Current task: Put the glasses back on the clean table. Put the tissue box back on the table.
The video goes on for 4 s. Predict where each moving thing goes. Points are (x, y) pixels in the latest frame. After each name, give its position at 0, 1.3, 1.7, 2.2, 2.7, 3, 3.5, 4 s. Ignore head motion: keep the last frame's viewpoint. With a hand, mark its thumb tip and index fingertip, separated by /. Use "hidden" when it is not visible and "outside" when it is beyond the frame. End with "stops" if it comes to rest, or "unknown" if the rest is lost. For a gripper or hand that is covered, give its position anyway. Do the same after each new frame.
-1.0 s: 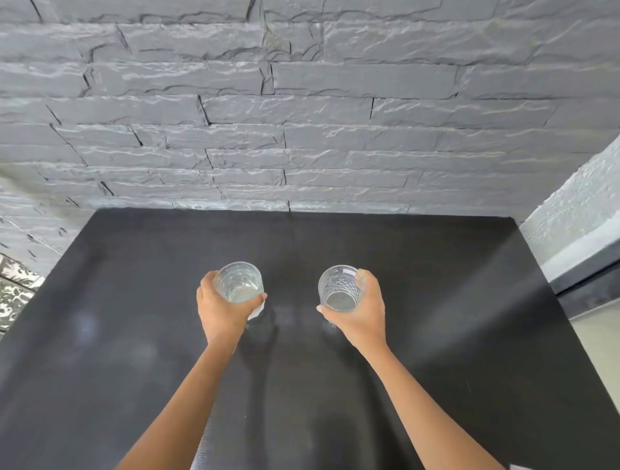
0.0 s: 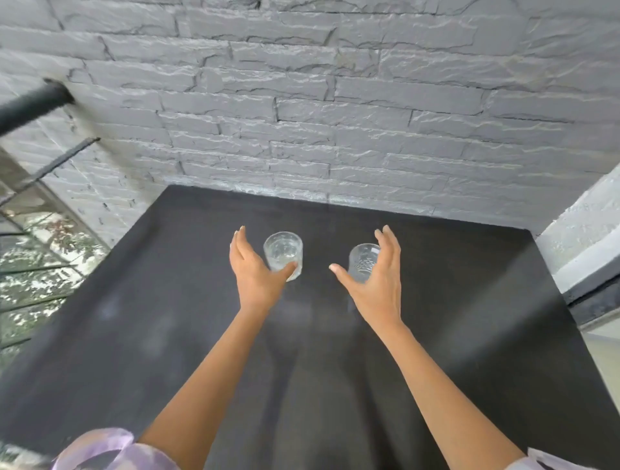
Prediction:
wooden tissue holder with white tissues: hidden outside outside outside outside (46, 306) (437, 246) (461, 261)
left hand: (293, 263)/(237, 230) outside outside outside outside (37, 331)/(40, 259) (436, 284)/(455, 232) (463, 282)/(470, 258)
right hand: (329, 265)/(372, 232) outside outside outside outside (80, 312)/(89, 256) (458, 258)/(457, 225) (478, 274)/(471, 256)

